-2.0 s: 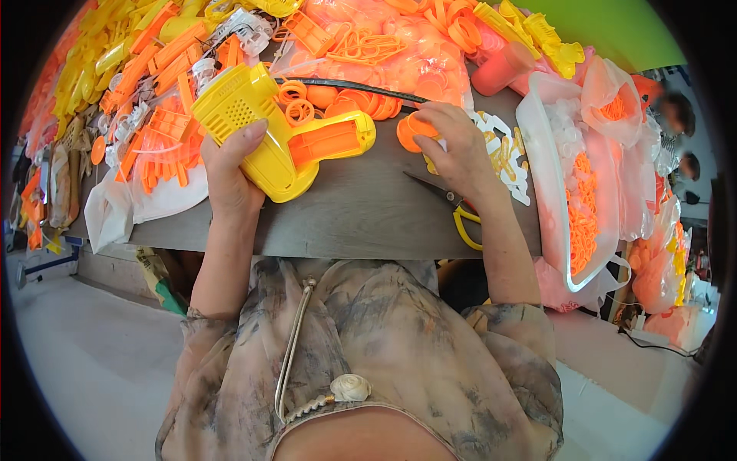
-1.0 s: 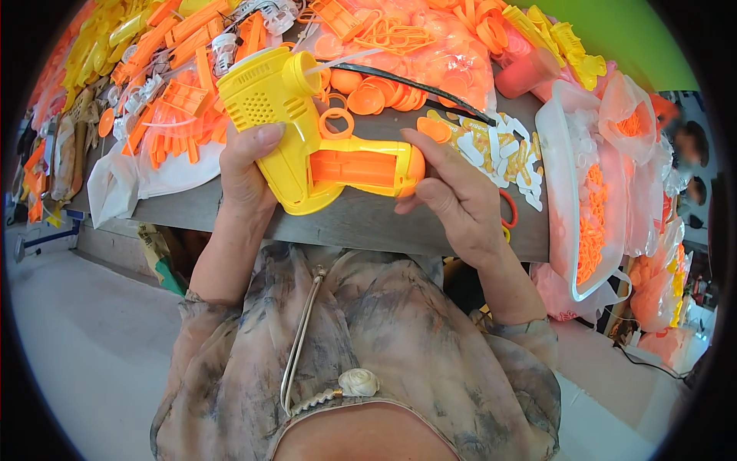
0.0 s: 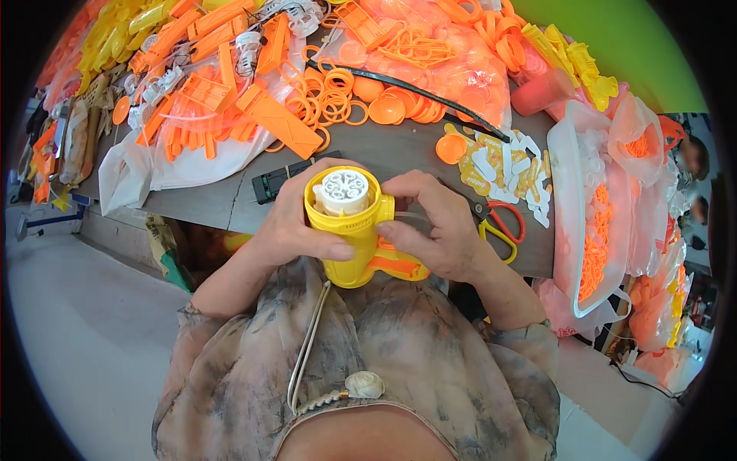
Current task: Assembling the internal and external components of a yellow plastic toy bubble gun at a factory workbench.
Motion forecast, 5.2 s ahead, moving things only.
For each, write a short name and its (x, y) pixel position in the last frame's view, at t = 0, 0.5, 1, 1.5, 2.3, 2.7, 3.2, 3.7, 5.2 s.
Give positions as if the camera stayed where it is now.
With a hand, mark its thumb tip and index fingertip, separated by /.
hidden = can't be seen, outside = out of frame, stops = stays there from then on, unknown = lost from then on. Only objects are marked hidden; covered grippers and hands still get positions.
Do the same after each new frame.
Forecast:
yellow toy bubble gun body: (349, 230) (293, 208) (303, 191) (337, 206) (359, 230) (357, 272) (371, 209) (361, 203) (359, 228)
small orange handle end cap: (423, 272) (396, 230) (408, 224) (422, 241) hidden hidden hidden hidden hidden
small orange ring: hidden hidden (417, 133) (402, 173) (408, 220) (404, 281) (417, 183) (420, 188) (419, 220)
wide orange nozzle ring: hidden hidden hidden hidden hidden hidden hidden (420, 90) (377, 174)
left hand: (345, 246)/(359, 172) (278, 191)/(299, 147) (290, 167)/(318, 132) (350, 190)/(357, 145) (380, 274)/(364, 186) (364, 321)/(386, 231) (386, 209)/(381, 147) (374, 202)/(389, 123) (383, 224)/(401, 175)
right hand: (382, 228)/(382, 192) (360, 128)/(360, 120) (429, 145)/(427, 140) (409, 194)/(403, 144) (404, 236)/(413, 203) (394, 303)/(418, 278) (499, 33)/(507, 37) (464, 103)/(453, 89) (400, 194)/(354, 149)

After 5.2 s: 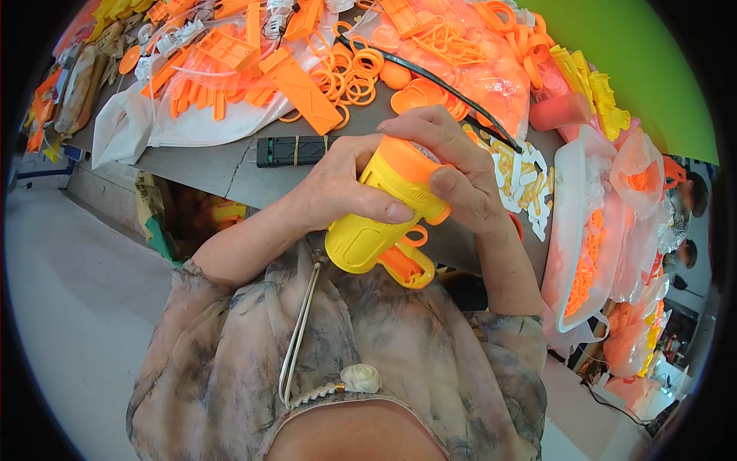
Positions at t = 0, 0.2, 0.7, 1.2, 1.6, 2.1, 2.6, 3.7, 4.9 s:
yellow toy bubble gun body: (377, 213) (375, 232) (370, 252) (369, 260) (372, 256) (436, 207) (409, 212) (387, 194) (397, 192)
small orange ring: (440, 214) (434, 236) (424, 240) (442, 241) (458, 242) (480, 243) (441, 265) (423, 228) (427, 224)
wide orange nozzle ring: (411, 159) (410, 187) (397, 209) (393, 220) (395, 219) (511, 188) (497, 224) (458, 187) (459, 180)
left hand: (406, 212)/(425, 166) (396, 232)/(418, 193) (393, 263)/(406, 184) (389, 267)/(401, 201) (394, 271)/(405, 200) (407, 243)/(425, 139) (372, 222)/(373, 159) (268, 98)/(263, 82) (365, 164)/(393, 144)
right hand: (439, 183)/(386, 130) (435, 206)/(387, 162) (400, 249)/(408, 199) (395, 252)/(415, 227) (399, 252)/(419, 228) (515, 198)/(487, 148) (495, 227)/(478, 182) (454, 185)/(440, 161) (455, 177)/(441, 153)

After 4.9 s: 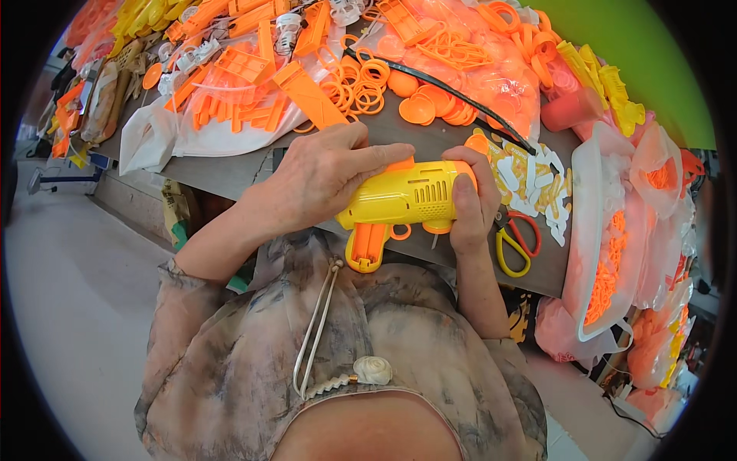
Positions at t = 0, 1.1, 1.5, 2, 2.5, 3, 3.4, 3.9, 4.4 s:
yellow toy bubble gun body: (405, 196) (447, 166) (439, 166) (427, 177) (425, 180) (428, 177) (448, 154) (423, 190) (384, 294)
small orange handle end cap: hidden (370, 224) (365, 226) (362, 242) (359, 246) (362, 239) (368, 212) (343, 239) hidden
small orange ring: (436, 227) (472, 212) (460, 207) (453, 216) (450, 219) (453, 217) (465, 204) (443, 241) hidden
wide orange nozzle ring: (466, 182) hidden hidden hidden hidden hidden hidden (508, 207) (462, 319)
orange trim strip: (398, 164) (464, 131) (465, 139) (429, 144) (426, 150) (431, 147) (476, 126) (431, 154) (390, 290)
round orange dome cap: (152, 76) (152, 76) (152, 76) (152, 76) (152, 76) (157, 74) (197, 47) (350, 168) (319, 290)
left hand: (373, 170)/(399, 150) (309, 117)/(303, 84) (189, 76)/(185, 63) (172, 77)/(173, 72) (188, 96)/(185, 79) (157, 75)/(145, 77) (188, 54)/(188, 43) (378, 200)/(388, 124) (376, 196)/(427, 238)
right hand: (461, 178)/(448, 156) (527, 174)/(502, 152) (516, 167)/(489, 149) (504, 171)/(478, 153) (499, 173)/(474, 156) (503, 173)/(478, 155) (522, 168)/(496, 147) (502, 215)/(495, 173) (436, 324)/(451, 282)

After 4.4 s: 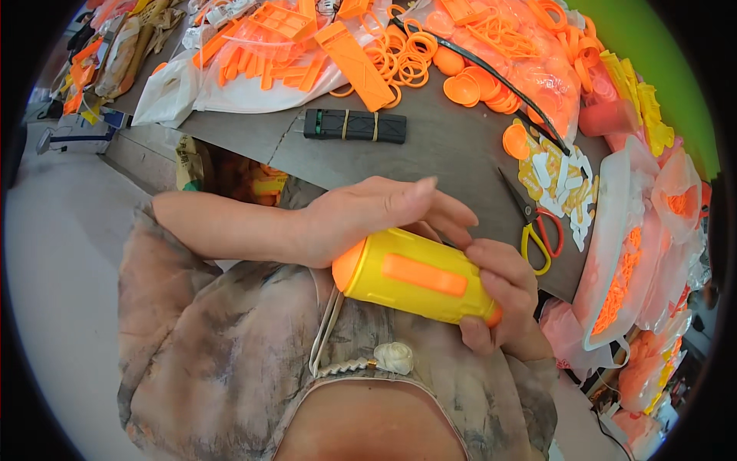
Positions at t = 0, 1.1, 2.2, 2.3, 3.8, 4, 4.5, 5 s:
yellow toy bubble gun body: (417, 278) (461, 177) (474, 164) (474, 163) (458, 160) (467, 169) (476, 170) (476, 170)
small orange ring: hidden (476, 219) (486, 205) (486, 204) hidden (478, 212) stops
wide orange nozzle ring: (494, 313) (503, 191) (515, 186) (515, 185) hidden (507, 191) (507, 195) hidden
orange trim strip: (424, 274) (468, 147) (474, 132) (474, 131) (470, 137) (471, 138) (479, 139) hidden
round orange dome cap: (347, 265) hidden (420, 132) (421, 131) (412, 143) (410, 139) (423, 138) hidden
yellow BUBBLE sticker: hidden hidden hidden hidden hidden hidden (541, 178) (508, 186)
left hand: (427, 170)/(466, 223) (434, 187)/(449, 138) (441, 179)/(454, 128) (442, 176)/(454, 124) (431, 153)/(437, 135) (422, 154)/(430, 128) (424, 151)/(431, 112) (492, 171)/(502, 151)
right hand: (463, 315)/(487, 273) (511, 170)/(521, 163) (532, 57)/(538, 53) (532, 57)/(537, 52) (466, 183)/(467, 157) (502, 178)/(512, 157) (547, 181)/(555, 182) (512, 198)/(524, 200)

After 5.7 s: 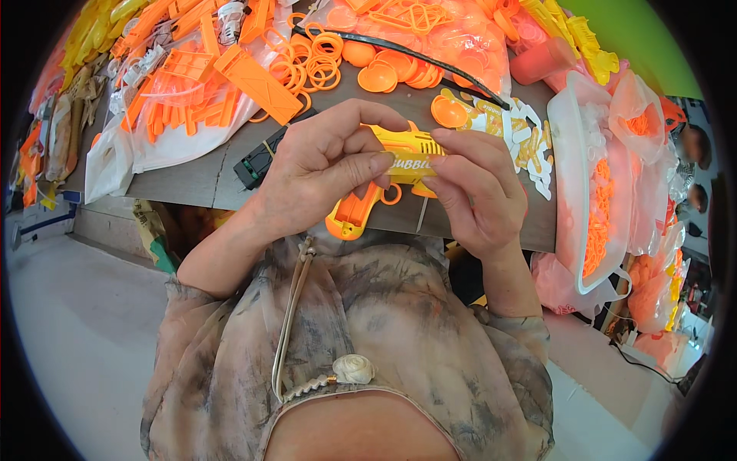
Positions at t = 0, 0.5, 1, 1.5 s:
yellow BUBBLE sticker: (410, 164) (441, 156) (388, 153) (388, 155)
left hand: (387, 158)/(397, 124) (346, 172)/(359, 148) (345, 176)/(362, 152) (345, 176)/(363, 153)
right hand: (430, 174)/(441, 162) (458, 171)/(464, 151) (408, 166)/(418, 125) (407, 166)/(416, 122)

